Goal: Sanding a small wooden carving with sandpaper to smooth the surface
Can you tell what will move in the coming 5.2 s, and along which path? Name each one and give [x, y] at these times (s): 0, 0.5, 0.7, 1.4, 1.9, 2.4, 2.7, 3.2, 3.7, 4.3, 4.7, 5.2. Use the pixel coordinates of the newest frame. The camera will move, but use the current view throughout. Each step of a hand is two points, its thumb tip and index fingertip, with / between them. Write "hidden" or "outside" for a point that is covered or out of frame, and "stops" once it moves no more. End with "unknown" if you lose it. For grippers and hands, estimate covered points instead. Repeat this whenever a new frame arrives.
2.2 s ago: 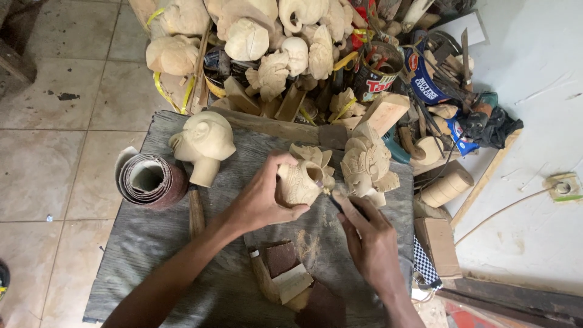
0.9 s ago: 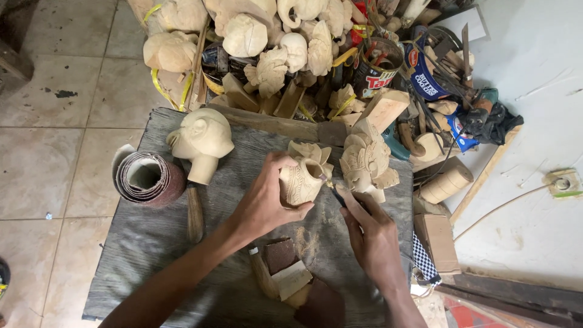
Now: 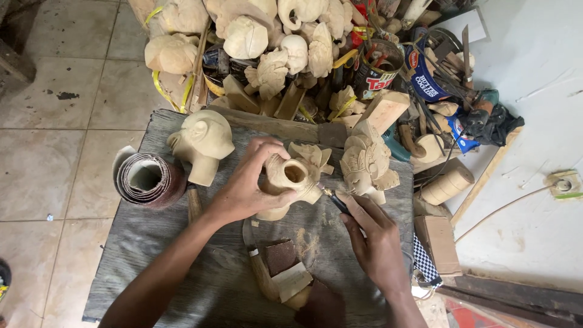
carved wooden puppet torso: [288, 184] [294, 187] [293, 185] [290, 186] [291, 185] [286, 186] [289, 185] [299, 175] stops
black corded rotary tool: [348, 210] [345, 215] [347, 214] [344, 216] [350, 203] [405, 175] [350, 175] [360, 182] [342, 193] [345, 190] [348, 188] [349, 186]
left hand: [294, 197]/[288, 159] [300, 206]/[303, 172] [299, 203]/[300, 171] [297, 201]/[297, 169] [293, 199]/[298, 166] [288, 191]/[293, 155] [291, 185]/[295, 152] [298, 183]/[305, 148] [308, 191]/[295, 146] stops
right hand: [344, 216]/[341, 193] [338, 221]/[334, 201] [340, 220]/[334, 196] [338, 223]/[331, 203] [346, 207]/[347, 180] [395, 176]/[395, 155] [346, 180]/[342, 158] [356, 191]/[344, 163] [347, 202]/[329, 171] [349, 199]/[333, 164] [357, 201]/[338, 168] [353, 198]/[338, 164]

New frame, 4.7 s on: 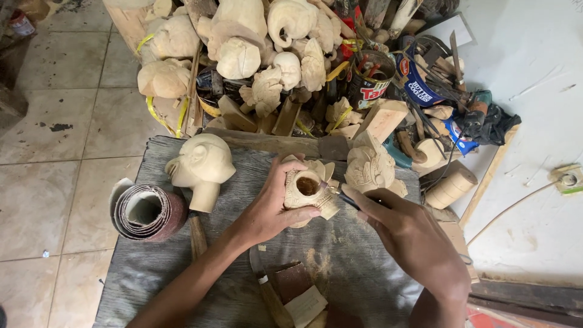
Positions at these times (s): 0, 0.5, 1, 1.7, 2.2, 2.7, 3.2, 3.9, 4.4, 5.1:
black corded rotary tool: [359, 206] [360, 205] [357, 210] [362, 198] [363, 202] [364, 205] [364, 205] [365, 201] [372, 195] [370, 198]
left hand: [317, 213]/[304, 168] [316, 213]/[304, 168] [317, 215]/[305, 169] [331, 222]/[301, 162] stops
right hand: [370, 219]/[347, 186] [366, 216]/[347, 182] [364, 220]/[344, 191] [361, 208]/[330, 185] [357, 213]/[331, 191] [357, 214]/[329, 191] [367, 216]/[331, 194] [370, 213]/[330, 187] [361, 206]/[342, 181] [358, 209]/[342, 184]

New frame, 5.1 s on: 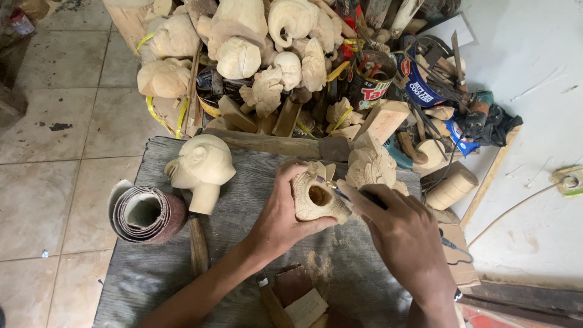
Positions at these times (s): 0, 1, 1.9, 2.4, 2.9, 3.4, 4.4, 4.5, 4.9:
carved wooden puppet torso: [317, 199] [316, 198] [317, 199] [302, 198] [301, 205] [302, 207] [302, 208] [303, 207] [303, 203]
black corded rotary tool: [372, 200] [370, 210] [376, 199] [359, 203] [358, 206] [354, 208] [355, 213] [357, 205] [362, 195]
left hand: [333, 225]/[304, 168] [334, 224]/[307, 167] [331, 228]/[305, 169] [306, 209]/[312, 178] [303, 218]/[315, 187] [301, 224]/[311, 180] [303, 225]/[313, 181] [303, 223]/[313, 180] [302, 221]/[312, 175]
right hand: [359, 211]/[344, 186] [365, 223]/[336, 196] [367, 208]/[347, 178] [369, 212]/[344, 186] [361, 213]/[335, 187] [359, 216]/[332, 190] [362, 219]/[334, 196] [362, 214]/[338, 188] [358, 207]/[334, 183]

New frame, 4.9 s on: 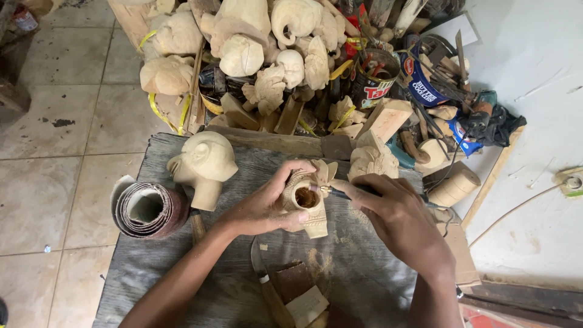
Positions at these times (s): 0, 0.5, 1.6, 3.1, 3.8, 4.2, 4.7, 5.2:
carved wooden puppet torso: [305, 201] [309, 200] [312, 200] [300, 177] [303, 189] [286, 198] stops
black corded rotary tool: hidden [369, 194] hidden [319, 191] [441, 216] [378, 237] [362, 236] [347, 239]
left hand: [304, 219]/[314, 174] [314, 217]/[318, 174] [321, 219]/[320, 174] [294, 171]/[286, 151] [295, 189]/[286, 163] [308, 218]/[269, 176] [298, 221]/[272, 177] [295, 219]/[270, 174]
right hand: [360, 205]/[336, 181] [369, 209]/[334, 181] [367, 218]/[331, 190] [346, 206]/[325, 183] [372, 203]/[367, 168] [365, 232]/[360, 196] [351, 248]/[357, 208] [345, 261]/[349, 212]

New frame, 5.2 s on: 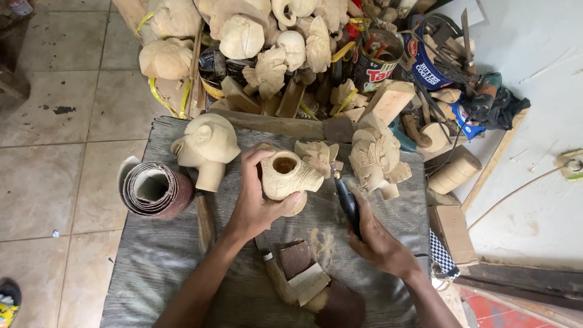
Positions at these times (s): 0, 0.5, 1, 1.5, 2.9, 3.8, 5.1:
carved wooden puppet torso: [289, 179] [291, 178] [290, 177] [286, 178] [297, 185] [297, 198] [295, 196]
black corded rotary tool: [348, 204] [351, 203] [343, 262] stops
small pale-backed sandpaper piece: [309, 283] [309, 283] [309, 283] [302, 279] [296, 196] [310, 178] [314, 175]
left hand: [298, 196]/[272, 152] [299, 194]/[274, 153] [298, 195]/[277, 152] [283, 176]/[267, 142] [286, 173]/[280, 155] stops
right hand: [346, 239]/[350, 191] [349, 235]/[352, 183] [318, 287]/[306, 265] [312, 283]/[300, 279] [302, 202]/[296, 198] [319, 186]/[309, 182] [329, 187]/[313, 179]

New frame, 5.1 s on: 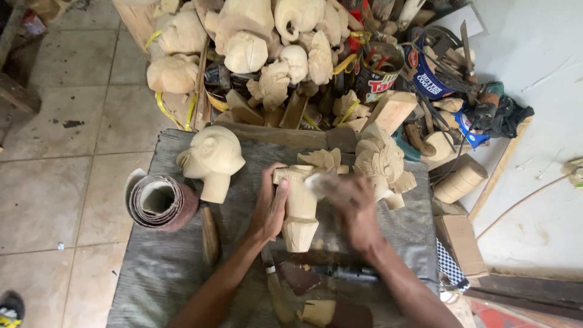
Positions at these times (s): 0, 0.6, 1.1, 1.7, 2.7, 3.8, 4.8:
small pale-backed sandpaper piece: [318, 185] [315, 184] [297, 206] [301, 201] [297, 207] [317, 198] [302, 211]
right hand: [333, 197]/[317, 189] [323, 203]/[313, 194] [305, 217]/[293, 217] [301, 221]/[292, 219] [303, 220]/[294, 217] [311, 210]/[305, 202] [313, 210]/[297, 207]

